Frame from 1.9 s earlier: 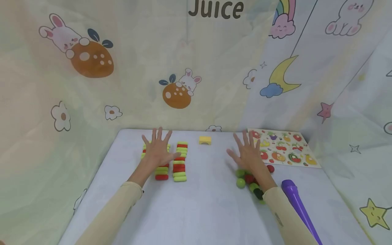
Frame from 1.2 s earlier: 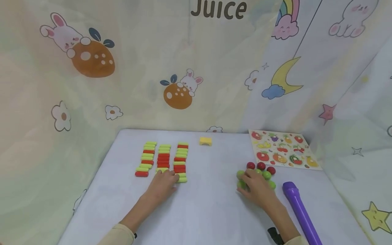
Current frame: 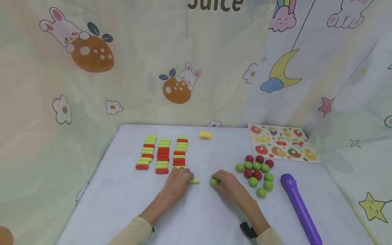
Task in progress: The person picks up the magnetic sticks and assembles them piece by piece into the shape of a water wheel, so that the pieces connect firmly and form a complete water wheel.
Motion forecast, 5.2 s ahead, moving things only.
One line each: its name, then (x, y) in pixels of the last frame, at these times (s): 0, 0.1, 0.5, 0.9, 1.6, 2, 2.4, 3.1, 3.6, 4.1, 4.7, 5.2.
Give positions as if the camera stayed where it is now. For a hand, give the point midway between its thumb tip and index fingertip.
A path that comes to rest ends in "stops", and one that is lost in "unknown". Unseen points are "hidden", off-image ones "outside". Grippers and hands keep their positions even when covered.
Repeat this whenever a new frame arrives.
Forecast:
lime green magnetic stick: (194, 181) (195, 182) (200, 178) (203, 178) (205, 175) (207, 173) (208, 170) (208, 170) (208, 171) (215, 176) (214, 177) (217, 179)
lime green magnetic stick: hidden hidden hidden hidden (179, 170) (188, 174) (199, 176) (201, 179) (201, 179) (204, 176) stops
red magnetic stick: (179, 164) (179, 164) (179, 164) (179, 164) (179, 164) (179, 164) hidden hidden (179, 167) (183, 168) (194, 179) (197, 181)
left hand: (195, 182) (195, 182) (200, 179) (201, 177) (180, 170) (187, 174) (198, 176) (189, 170) (179, 166) (185, 169) (193, 179) (189, 171)
right hand: (214, 184) (213, 184) (212, 182) (213, 182) (216, 181) (215, 181) (214, 179) (222, 171) (212, 170) (218, 177) (218, 175) (219, 178)

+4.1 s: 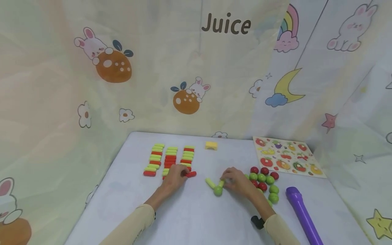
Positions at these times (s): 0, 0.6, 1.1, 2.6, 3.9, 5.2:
green magnetic ball: (218, 191) (214, 191) (213, 191) (211, 190) (212, 191) (210, 187)
lime green magnetic stick: (221, 184) (220, 185) (223, 187) (221, 191) (222, 192) (217, 197)
lime green magnetic stick: (210, 183) (209, 182) (212, 182) (213, 182) (216, 183) (220, 186)
red magnetic stick: (190, 174) (201, 186) (203, 188) (203, 183) (205, 183) (211, 178)
red magnetic stick: (187, 169) (187, 169) hidden (199, 188) (202, 189) (204, 178)
lime green magnetic stick: (186, 165) (186, 165) (186, 165) (186, 165) (189, 173) (201, 185)
left hand: (191, 176) (200, 186) (196, 178) (197, 188) (193, 174) (195, 173)
right hand: (223, 185) (224, 183) (225, 186) (225, 191) (227, 193) (227, 188)

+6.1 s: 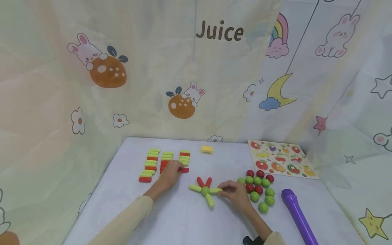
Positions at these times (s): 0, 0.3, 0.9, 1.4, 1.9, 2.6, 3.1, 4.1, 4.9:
green magnetic ball: (205, 191) (206, 192) (206, 191) (205, 189) (206, 189) (205, 189) (205, 189) (207, 183) (209, 181)
lime green magnetic stick: (209, 200) (209, 201) (207, 201) (206, 200) (206, 200) (205, 199) (205, 197) (198, 187) (201, 180)
lime green magnetic stick: (216, 191) (216, 193) (216, 194) (216, 193) (216, 194) (215, 195) (215, 194) (209, 194) (206, 191)
red magnetic stick: (208, 182) (210, 183) (211, 184) (212, 183) (213, 183) (212, 184) (213, 184) (217, 187) (216, 190)
red magnetic stick: (201, 182) (202, 181) (204, 182) (204, 180) (205, 180) (205, 179) (205, 179) (215, 179) (219, 182)
lime green magnetic stick: (195, 188) (198, 188) (198, 186) (198, 184) (198, 184) (197, 183) (198, 182) (208, 175) (216, 175)
red magnetic stick: (183, 170) (193, 184) (197, 194) (196, 193) (197, 193) (196, 191) (199, 189) (200, 177) (207, 172)
green magnetic ball: (254, 197) (254, 197) (254, 197) (251, 197) (248, 197) (225, 199) (225, 200) (212, 205) (203, 201)
green magnetic ball: (263, 208) (263, 208) (263, 208) hidden hidden hidden (257, 207) (227, 189) (224, 199)
left hand: (186, 171) (191, 184) (196, 195) (195, 193) (197, 193) (194, 191) (207, 203) (196, 189) (199, 179)
right hand: (219, 191) (220, 194) (221, 195) (248, 192) (248, 200) (227, 200) (249, 198) (226, 190) (249, 189)

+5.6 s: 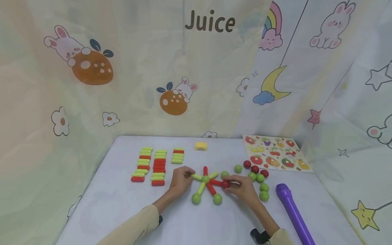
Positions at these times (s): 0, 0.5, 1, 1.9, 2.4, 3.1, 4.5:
lime green magnetic stick: (201, 189) hidden hidden (192, 187) (191, 186) stops
red magnetic stick: (211, 189) (212, 190) (212, 192) (199, 194) stops
red magnetic stick: (216, 182) (216, 182) (219, 183) (208, 191) stops
lime green magnetic stick: (213, 175) (215, 174) (214, 177) (211, 183) stops
green magnetic ball: (196, 199) (196, 200) (197, 200) hidden hidden (183, 188) (183, 185)
green magnetic ball: (217, 199) (217, 198) (215, 200) (198, 205) (196, 204) stops
red magnetic ball: (225, 184) (227, 184) (225, 185) (216, 199) stops
green magnetic ball: (225, 175) (225, 175) (222, 175) (235, 181) (237, 181) (222, 183) (222, 185)
left hand: (195, 176) (214, 180) (218, 185) (199, 188) (195, 186) (192, 188) (191, 186)
right hand: (226, 185) (228, 186) (227, 187) (224, 194) (237, 184) (219, 185) (241, 195)

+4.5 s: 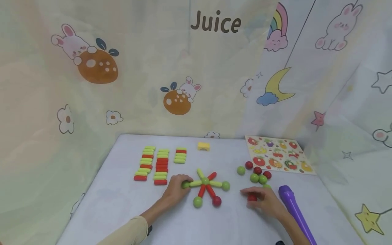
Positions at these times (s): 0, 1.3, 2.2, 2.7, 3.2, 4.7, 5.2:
green magnetic ball: (205, 182) (206, 183) (206, 183) (209, 183) (209, 183) hidden (210, 190)
lime green magnetic stick: (201, 174) (203, 175) (204, 176) (208, 174) (208, 174) (214, 179) (215, 182)
red magnetic stick: (211, 191) (211, 193) (211, 194) (212, 194) (211, 193) (208, 202) (208, 202)
lime green magnetic stick: (216, 184) (217, 186) (217, 188) (219, 189) (219, 189) (218, 199) (217, 200)
red magnetic stick: (212, 176) (214, 178) (216, 180) (219, 181) (219, 181) (222, 192) (221, 193)
green magnetic ball: (186, 184) (186, 185) (187, 184) (192, 181) (189, 179) (192, 177) (192, 178)
red magnetic ball: (216, 201) (216, 204) (216, 205) (214, 206) (213, 205) (206, 213) (206, 214)
green magnetic ball: (225, 186) (227, 189) (228, 192) (229, 195) (229, 195) (226, 209) (225, 210)
red magnetic ball: (252, 198) (223, 172) (225, 178) (228, 180) (229, 180) (232, 193) (231, 194)
green magnetic ball: (241, 171) hidden (242, 170) (234, 168) (223, 165) (220, 173) (220, 174)
left hand: (194, 186) (194, 186) (191, 185) (197, 181) (203, 195) (215, 183) (210, 177)
right hand: (244, 196) (217, 177) (246, 172) (235, 170) (224, 166) (220, 173) (224, 172)

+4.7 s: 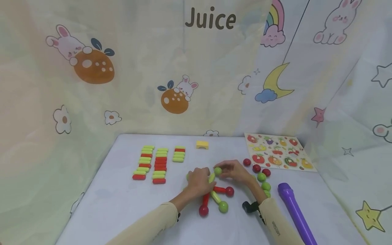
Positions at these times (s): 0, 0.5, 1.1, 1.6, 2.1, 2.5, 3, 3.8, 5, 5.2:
green magnetic ball: (189, 176) (190, 176) (191, 176) (192, 174) (192, 174) (192, 174) (192, 174) (192, 174) (195, 173) (196, 171)
lime green magnetic stick: (178, 160) (178, 160) (178, 160) (178, 160) (178, 161) (181, 164) (188, 172) (189, 180) (191, 179) (193, 179)
left hand: (213, 181) (207, 175) (197, 190) (195, 186) (176, 160) (182, 163) (192, 173) (190, 182) (194, 180) (192, 172)
right hand: (218, 172) (222, 171) (247, 172) (229, 176) (211, 173) (218, 175) (222, 175) (221, 180) (202, 172) (209, 172)

